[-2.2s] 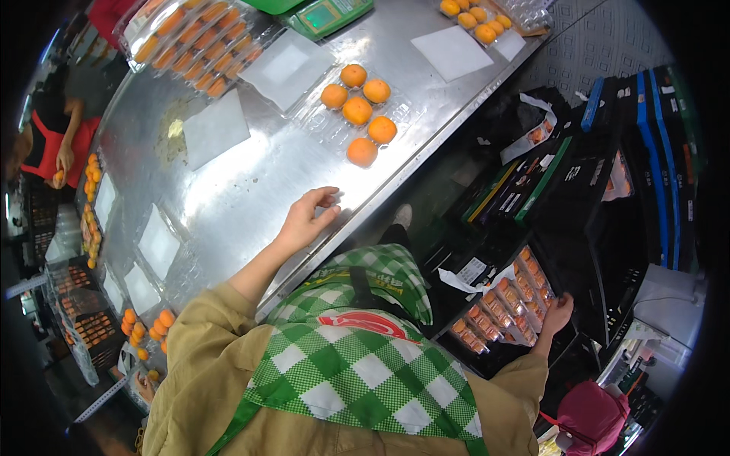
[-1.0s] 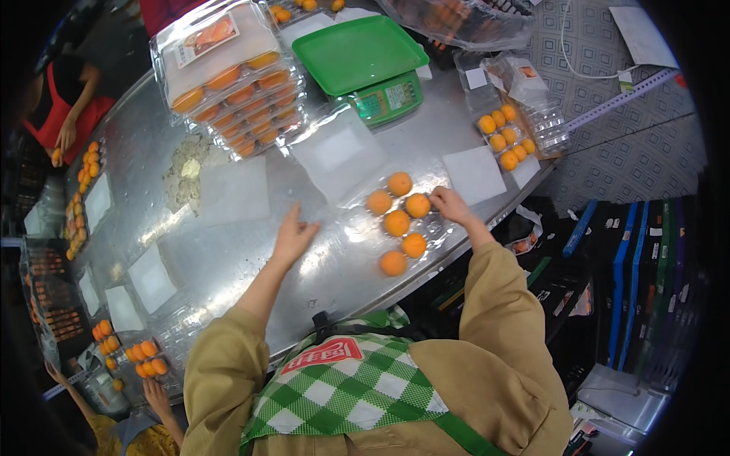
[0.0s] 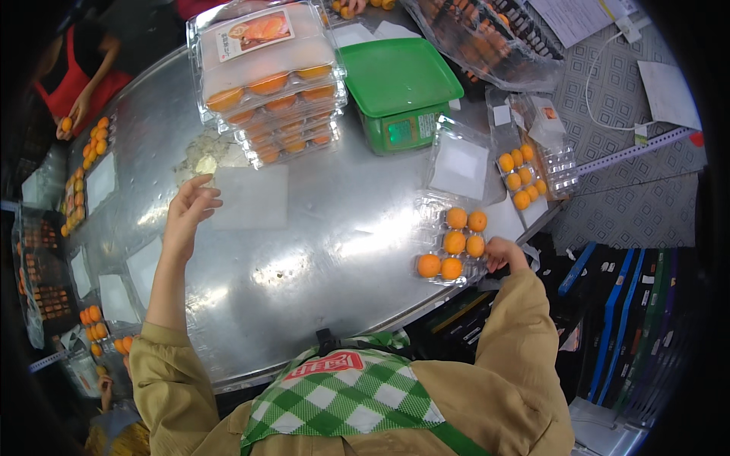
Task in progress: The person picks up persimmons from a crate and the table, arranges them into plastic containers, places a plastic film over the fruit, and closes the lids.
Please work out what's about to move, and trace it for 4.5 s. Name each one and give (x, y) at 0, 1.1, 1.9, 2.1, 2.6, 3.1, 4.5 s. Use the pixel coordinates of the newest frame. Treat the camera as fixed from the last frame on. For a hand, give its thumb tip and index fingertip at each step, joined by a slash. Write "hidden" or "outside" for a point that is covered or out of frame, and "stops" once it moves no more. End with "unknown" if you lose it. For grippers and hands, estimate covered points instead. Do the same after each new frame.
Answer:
open clear clamshell with six persimmons: (455, 212) (424, 243) stops
labelled clear clamshell of nine persimmons: (265, 55) (273, 50) (289, 275) (293, 280) (264, 295) (292, 288) (270, 294)
white translucent foam sheet: (265, 49) (272, 44) (281, 274) (286, 278) (265, 299) (291, 277) (256, 216)
left hand: (208, 192)/(211, 177) (219, 57)/(217, 68) (269, 240)/(276, 223) (295, 230)/(303, 204) (267, 313)/(221, 293) (233, 251)/(220, 241) (224, 274)/(221, 259)
right hand: (484, 253)/(488, 262) (327, 36)/(323, 43) (318, 335)/(313, 316) (349, 326)/(354, 330) (269, 289)/(254, 278) (352, 274)/(358, 258) (290, 282)/(282, 257)

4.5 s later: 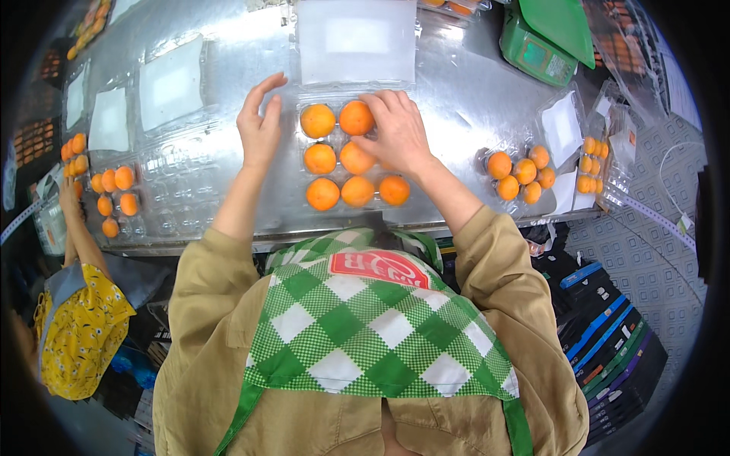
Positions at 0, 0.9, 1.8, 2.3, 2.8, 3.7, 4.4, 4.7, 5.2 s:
orange persimmon: (356, 117) (398, 136) (378, 161) (386, 120) (366, 124) (356, 116) stops
yellow-orange persimmon: (318, 121) (318, 121) (318, 121) (318, 119) (318, 118) (331, 143) (302, 116) (310, 120) (320, 118)
left hand: (278, 97)/(282, 76) (314, 133)/(317, 111) (385, 188)/(375, 132) (311, 129)/(307, 101) (320, 131)/(314, 100) (343, 161)/(321, 117) (286, 116)/(298, 107) (316, 130)/(307, 104) (325, 132)/(318, 98)
right hand: (360, 135)/(365, 101) (424, 114)/(369, 116) (395, 168)/(363, 124) (379, 131)/(383, 96) (378, 129)/(353, 98) (365, 134)/(348, 102) (398, 129)/(395, 97) (397, 129)/(398, 99) (438, 114)/(393, 109)

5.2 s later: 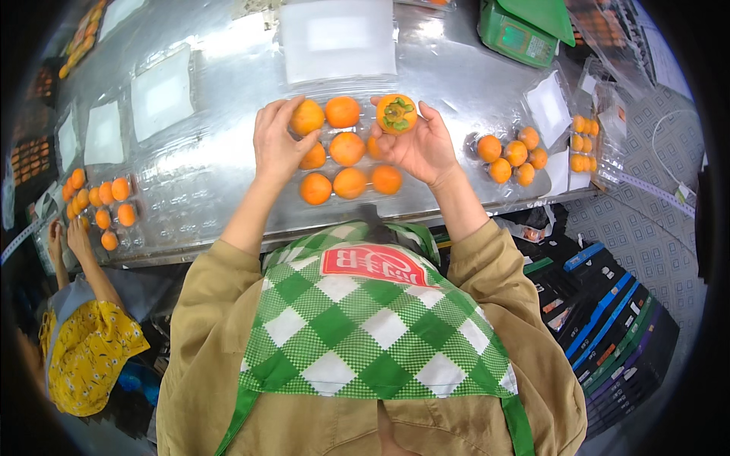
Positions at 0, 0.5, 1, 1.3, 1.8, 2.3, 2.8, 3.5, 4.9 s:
orange persimmon: (396, 114) (381, 118) (379, 127) (385, 109) (379, 107) stops
orange persimmon: (347, 148) (347, 148) (347, 148) (347, 148) (347, 148) (347, 148) (347, 148) (347, 148) (386, 160)
left hand: (312, 130)/(302, 97) (311, 131)/(298, 99) (316, 168)/(310, 138) (313, 163)/(309, 133) (276, 158)/(311, 127) (326, 176)/(295, 115) (331, 173)/(286, 116) (337, 179)/(302, 125) (311, 168)/(317, 142)
right hand: (420, 101)/(376, 100) (379, 139)/(382, 96) (381, 148)/(380, 106) (382, 123)/(391, 95) (380, 122)/(384, 93) (356, 164)/(355, 136) (340, 166)/(331, 134) (354, 162)/(350, 132) (411, 136)/(363, 137)

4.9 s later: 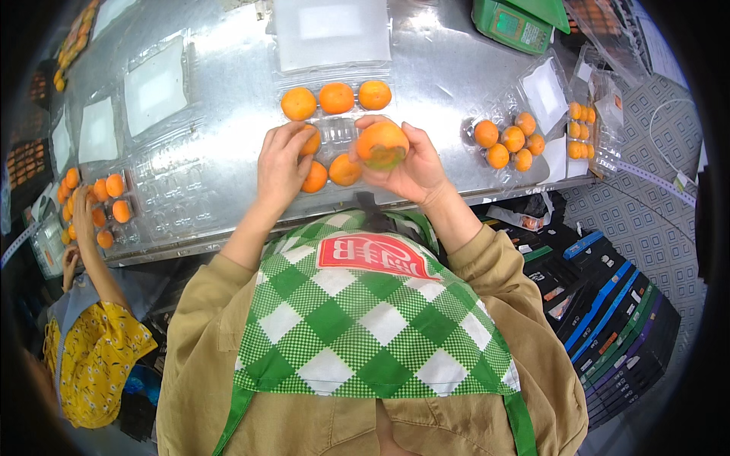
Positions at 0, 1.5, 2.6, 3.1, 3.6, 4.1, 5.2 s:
orange persimmon: (382, 145) (346, 151) (322, 152) (335, 183) (336, 178) (330, 188) (347, 182)
orange persimmon: hidden (375, 130) (389, 135) (364, 149) (369, 156) (358, 155) (398, 142)
left hand: (307, 156)/(312, 129) (354, 178)/(336, 127) (328, 172)/(322, 128) (365, 177)/(355, 124) (370, 185)/(357, 125) (362, 173)/(351, 142) (375, 170)/(364, 130)
right hand: (407, 120)/(358, 121) (380, 135)/(379, 118) (399, 146)/(399, 102) (370, 158)/(372, 127) (386, 130)/(363, 133) (383, 153)/(366, 131) (418, 143)/(388, 127)

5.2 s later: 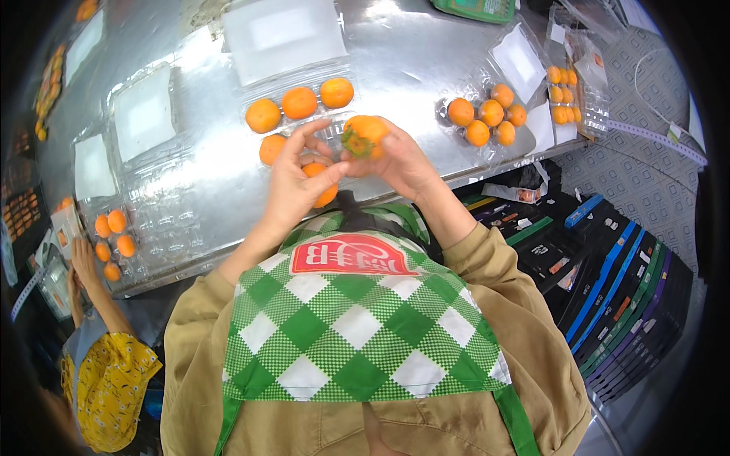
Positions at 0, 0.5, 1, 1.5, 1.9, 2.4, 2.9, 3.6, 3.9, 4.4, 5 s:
orange persimmon: (319, 185) (340, 187) (370, 198) (379, 201) (382, 212) (384, 203) (332, 203) (306, 212) (306, 182) (346, 167) (305, 190)
orange persimmon: (364, 137) (362, 144) (416, 155) (412, 168) (421, 179) (437, 178) (385, 167) (311, 170) (283, 152) (212, 188) (223, 169)
left hand: (345, 168)/(329, 130) (363, 168)/(359, 137) (369, 134)/(399, 164) (382, 144)/(408, 169) (392, 149)/(418, 191) (390, 177)/(406, 186) (340, 189)/(346, 164) (312, 183)/(305, 141) (280, 160)/(278, 142) (227, 195)/(198, 184) (240, 180)/(206, 161)
right hand: (382, 134)/(354, 123) (393, 156)/(379, 121) (414, 181)/(413, 124) (405, 191)/(420, 149) (413, 197)/(435, 158) (445, 187)/(433, 162) (382, 183)/(383, 143) (321, 193)/(306, 144) (298, 204)/(289, 126) (337, 165)/(326, 146) (284, 170)/(275, 175)

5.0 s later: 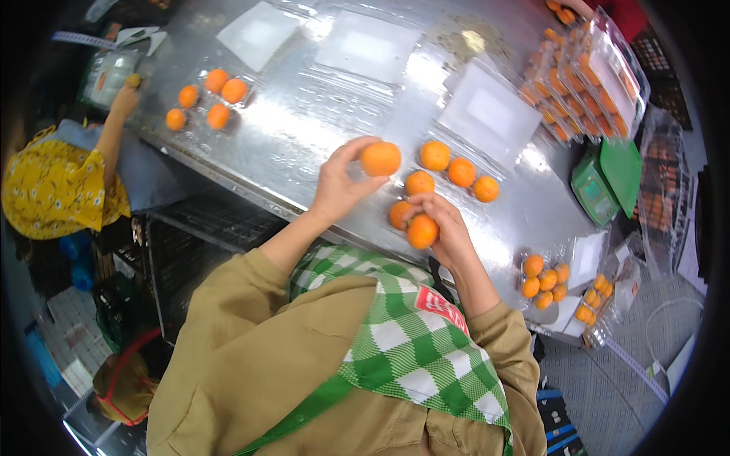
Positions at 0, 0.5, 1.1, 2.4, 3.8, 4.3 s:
orange persimmon: (422, 231) (436, 237) (438, 237) hidden hidden hidden
orange persimmon: (380, 158) (423, 199) (420, 203) (211, 139) (299, 164) (357, 186)
empty clear clamshell with white sheet: (351, 89) (351, 89) (351, 89) (472, 114) (593, 296) (601, 269)
open clear clamshell with five persimmons: (224, 82) (224, 82) (224, 82) (224, 82) (270, 86) (303, 104)
left hand: (383, 178)/(375, 139) (410, 220)/(420, 168) (416, 223)/(426, 176) (218, 136)/(199, 137) (312, 160)/(297, 151) (364, 197)/(353, 170)
right hand: (423, 205)/(410, 201) (435, 213)/(431, 185) (427, 224)/(437, 189) (471, 205)/(473, 169) (600, 315)/(600, 314) (618, 288)/(627, 283)

